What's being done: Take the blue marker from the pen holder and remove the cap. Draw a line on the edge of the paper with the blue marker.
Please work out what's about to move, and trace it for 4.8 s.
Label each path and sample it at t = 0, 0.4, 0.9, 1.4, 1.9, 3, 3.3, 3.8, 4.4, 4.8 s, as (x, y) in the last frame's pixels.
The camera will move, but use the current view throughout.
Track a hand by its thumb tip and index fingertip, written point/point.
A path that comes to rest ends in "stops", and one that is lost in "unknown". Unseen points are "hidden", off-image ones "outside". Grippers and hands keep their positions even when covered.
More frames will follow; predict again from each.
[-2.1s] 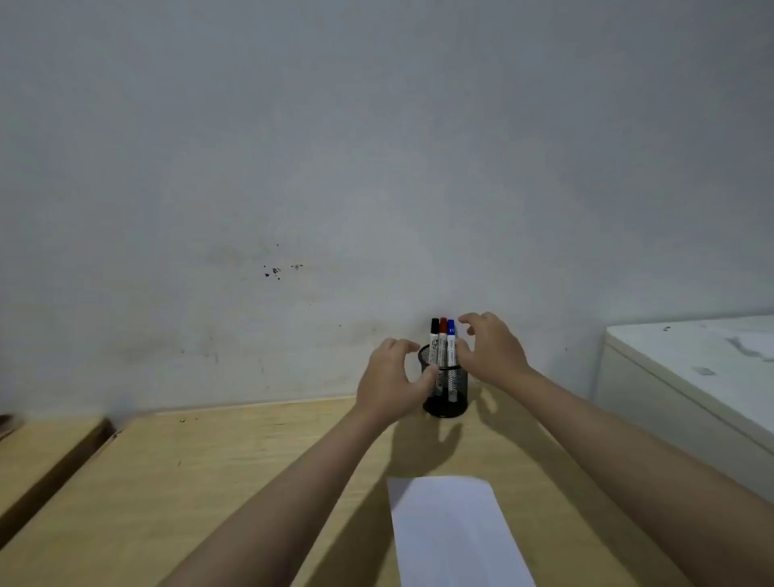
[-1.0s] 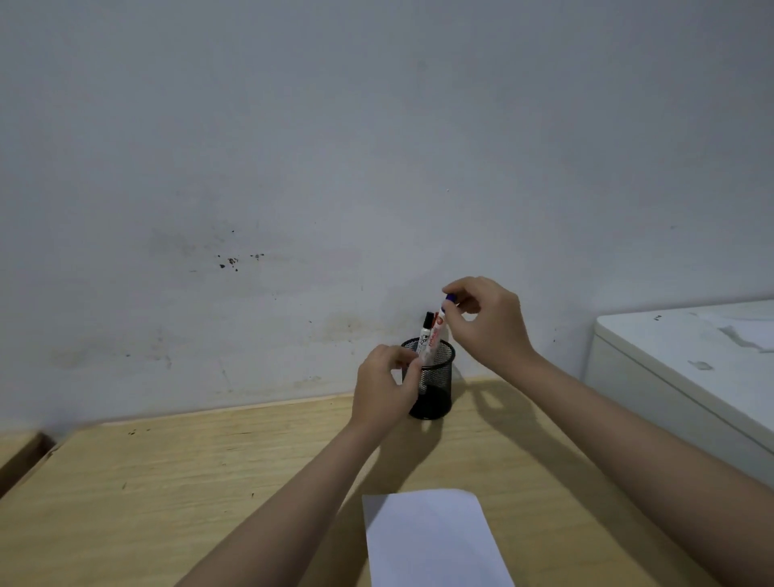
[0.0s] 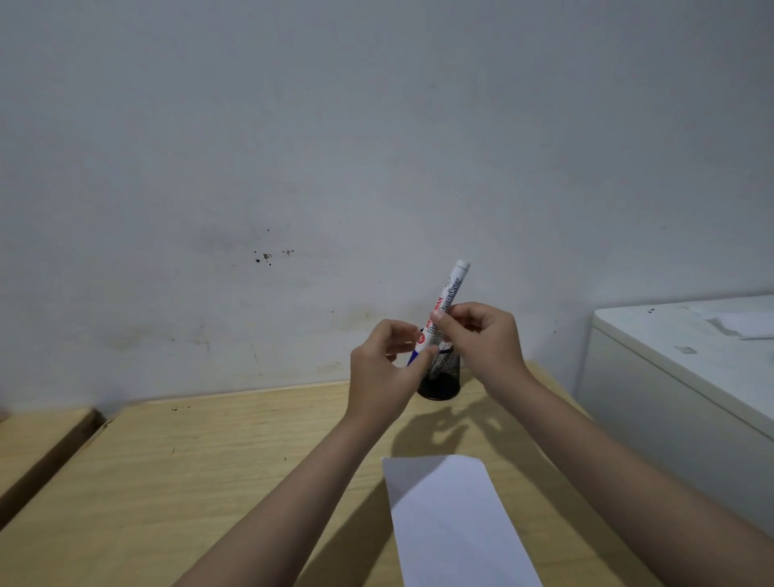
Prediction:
blue whiteboard marker: (440, 310) (442, 304) (473, 313) (465, 352) (463, 381) (429, 450) (427, 450) (428, 451) (449, 439) (454, 441)
blue marker cap: (414, 358) (413, 354) (391, 391) (396, 422) (394, 425) (394, 425) (394, 425) (394, 425) (394, 425) (391, 420)
left hand: (436, 348)/(421, 339) (422, 355)/(420, 354) (391, 392)/(395, 384) (394, 434)/(400, 422) (404, 455)/(390, 440) (397, 524)/(382, 473) (397, 524)/(380, 472) (398, 523)/(381, 472) (383, 433)/(379, 427) (394, 425)/(397, 420)
right hand: (434, 311)/(434, 318) (422, 322)/(425, 332) (456, 324)/(453, 333) (446, 365)/(451, 373) (432, 387)/(436, 390) (394, 448)/(413, 456) (391, 448)/(410, 456) (393, 455)/(411, 459) (424, 417)/(430, 433) (427, 421)/(428, 430)

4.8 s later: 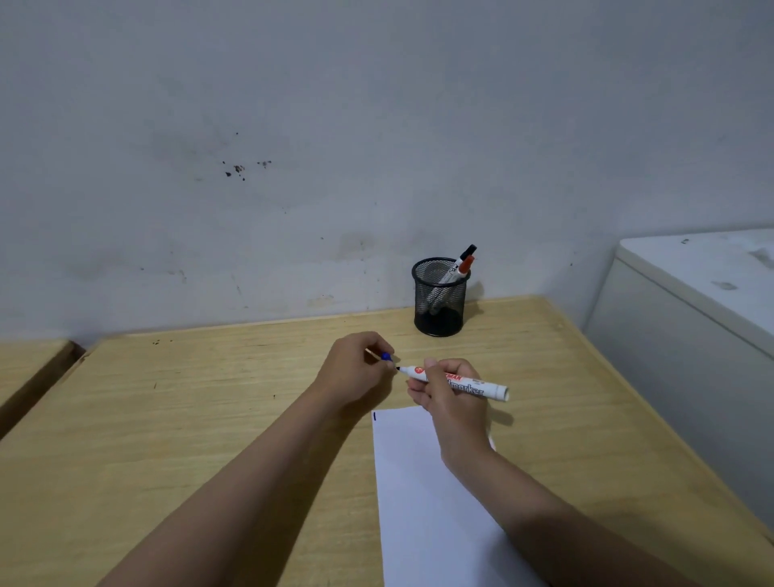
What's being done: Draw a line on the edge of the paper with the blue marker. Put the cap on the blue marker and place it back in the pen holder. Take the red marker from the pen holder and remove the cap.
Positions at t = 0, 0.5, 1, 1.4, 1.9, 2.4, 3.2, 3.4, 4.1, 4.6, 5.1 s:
blue whiteboard marker: (456, 382) (474, 354) (471, 351) (473, 329) (441, 297) (478, 233) (454, 271) (446, 284) stops
blue marker cap: (387, 357) (390, 331) (399, 344) (400, 319) (418, 275) (494, 203) (469, 244) (469, 255) stops
red whiteboard marker: (450, 286) (450, 286) (450, 286) (450, 286) (450, 286) (450, 286) (450, 286) (449, 271) (455, 232) (405, 247) (431, 270)
red marker cap: (466, 264) (466, 264) (466, 264) (466, 264) (466, 264) (466, 264) (466, 264) (462, 244) (479, 200) (446, 287) (381, 310)
left hand: (391, 363)/(394, 357) (384, 334)/(386, 324) (390, 346)/(390, 340) (395, 324)/(394, 315) (424, 279)/(427, 267) (431, 268)/(419, 259) (441, 273)/(417, 264) (441, 274)/(417, 265) (440, 273)/(423, 261) (425, 260)/(413, 246) (414, 290)/(409, 278)
right hand: (427, 360)/(427, 369) (436, 326)/(442, 341) (424, 332)/(433, 342) (424, 308)/(431, 315) (431, 297)/(440, 291) (486, 220)/(494, 192) (462, 256)/(469, 234) (452, 259)/(471, 239) (472, 207)/(478, 192) (444, 300)/(453, 289) (438, 255)/(441, 271)

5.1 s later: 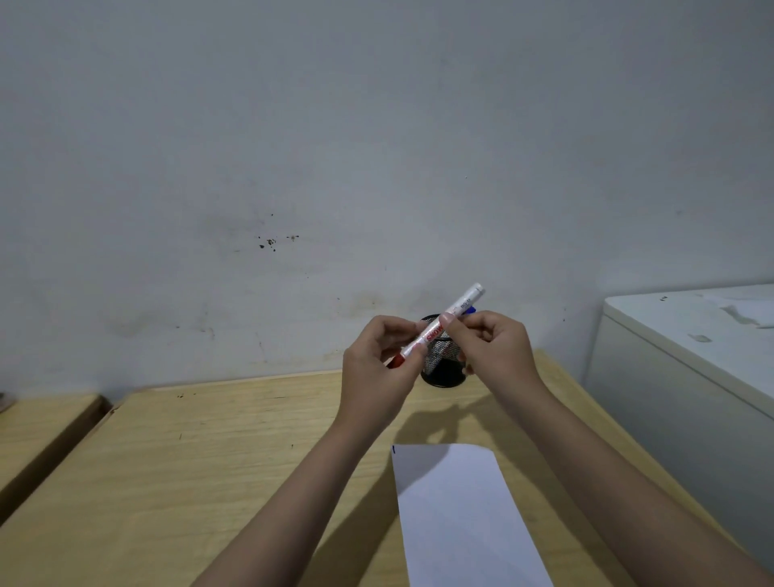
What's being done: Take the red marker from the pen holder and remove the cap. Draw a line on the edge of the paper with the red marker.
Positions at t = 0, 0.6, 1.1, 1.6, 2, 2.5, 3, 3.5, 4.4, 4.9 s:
red whiteboard marker: (437, 327) (457, 321) (501, 303) (506, 343) (489, 363) (466, 392) (443, 430) (440, 440) (445, 440) (470, 430)
red marker cap: (395, 362) (407, 353) (403, 383) (400, 405) (401, 417) stops
left hand: (423, 344)/(419, 334) (422, 357)/(424, 343) (391, 356)/(402, 360) (398, 415)/(402, 406) (397, 433)/(400, 414) (408, 482)/(398, 449) (406, 485)/(390, 453) (403, 485)/(390, 454) (403, 485)/(390, 454) (400, 409)/(400, 396)
right hand: (443, 314)/(445, 328) (425, 323)/(423, 342) (467, 304)/(460, 316) (472, 347)/(470, 360) (457, 369)/(457, 379) (423, 394)/(428, 395) (409, 432)/(412, 432) (405, 448)/(411, 449) (411, 446)/(418, 447) (432, 419)/(437, 422)

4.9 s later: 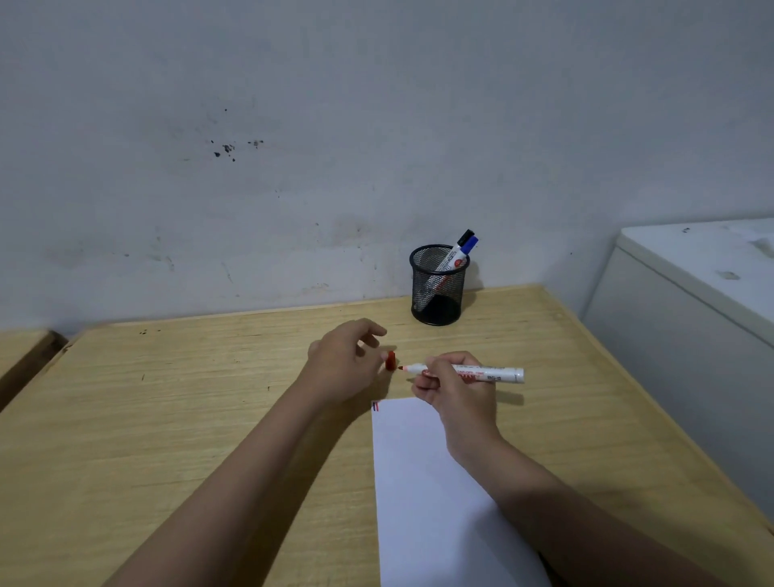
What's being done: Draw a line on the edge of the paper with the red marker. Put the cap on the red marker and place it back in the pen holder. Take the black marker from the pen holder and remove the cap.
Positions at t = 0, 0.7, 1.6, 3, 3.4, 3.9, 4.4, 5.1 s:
red whiteboard marker: (464, 373) (463, 353) (458, 323) (466, 252) (450, 271) stops
red marker cap: (391, 361) (386, 348) (384, 335) (490, 214) (484, 224) (477, 235) (471, 246) (471, 246)
black whiteboard marker: (444, 265) (444, 265) (444, 265) (444, 265) (444, 265) (445, 254) (423, 220) (448, 269)
black marker cap: (466, 237) (466, 237) (466, 237) (466, 237) (466, 237) (453, 224) (465, 261) (389, 310)
left hand: (388, 350)/(387, 336) (379, 354)/(384, 343) (381, 339)/(385, 329) (441, 260)/(420, 261) (440, 261)/(415, 259) (443, 260)/(417, 260) (442, 245)/(446, 233) (408, 320)/(395, 308)
right hand: (424, 361)/(429, 365) (422, 345)/(432, 347) (404, 325)/(409, 324) (482, 228)/(495, 209) (464, 238)/(480, 231) (447, 224)/(452, 224) (469, 269)/(476, 272) (440, 269)/(435, 287)

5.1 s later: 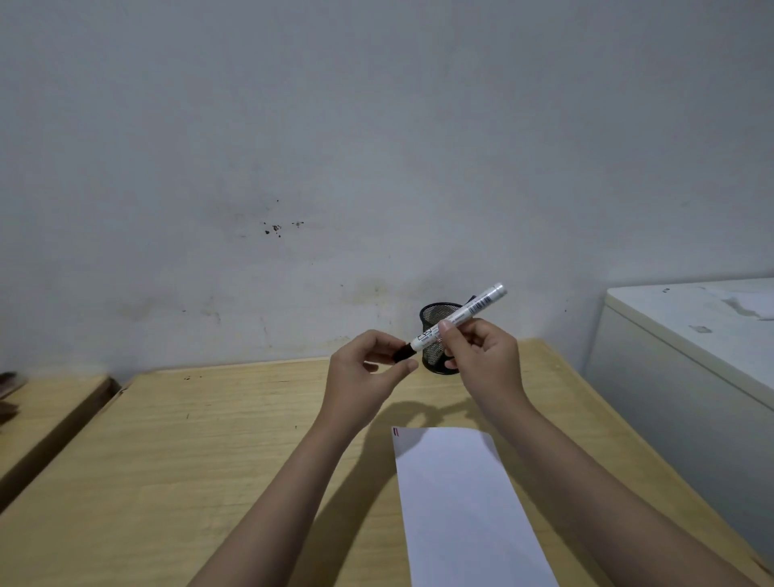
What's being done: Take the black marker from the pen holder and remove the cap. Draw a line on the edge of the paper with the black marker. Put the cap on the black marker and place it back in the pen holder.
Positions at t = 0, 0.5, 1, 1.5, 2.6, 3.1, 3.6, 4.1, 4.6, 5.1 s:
black whiteboard marker: (451, 322) (475, 332) (506, 351) (487, 369) (446, 422) (445, 420) (446, 420) (446, 419) (471, 411) (471, 383)
black marker cap: (403, 353) (415, 363) (401, 386) (390, 404) (390, 404) (390, 404) (390, 404) (390, 404) (390, 404) (395, 385)
left hand: (419, 362)/(408, 352) (410, 368)/(416, 368) (384, 397)/(394, 396) (384, 394)/(388, 377) (400, 459)/(390, 438) (400, 459)/(391, 437) (399, 458)/(392, 436) (400, 457)/(393, 434) (393, 417)/(387, 405) (390, 385)/(390, 381)
right hand: (443, 321)/(440, 335) (439, 338)/(435, 346) (467, 351)/(466, 359) (451, 372)/(449, 379) (405, 416)/(424, 429) (403, 418)/(421, 427) (404, 417)/(424, 427) (407, 423)/(422, 426) (431, 388)/(444, 401) (437, 355)/(446, 376)

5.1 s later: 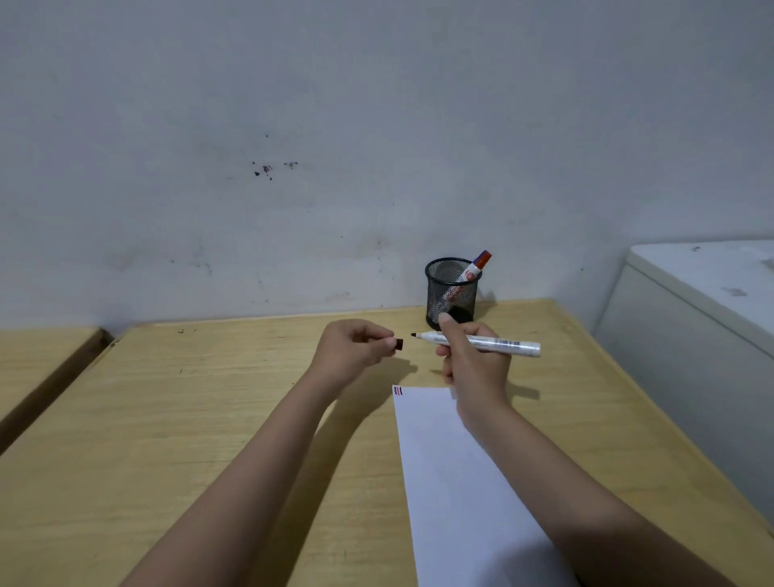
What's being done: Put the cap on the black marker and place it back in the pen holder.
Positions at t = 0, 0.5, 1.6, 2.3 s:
black whiteboard marker: (478, 344) (477, 323) (443, 263) (469, 283)
black marker cap: (397, 344) (409, 333) (435, 248) (484, 251)
left hand: (392, 344)/(391, 340) (403, 339)/(405, 330) (427, 250)/(422, 243) (451, 275)/(437, 273)
right hand: (444, 314)/(452, 336) (430, 302)/(449, 326) (444, 262)/(440, 243) (479, 261)/(484, 245)

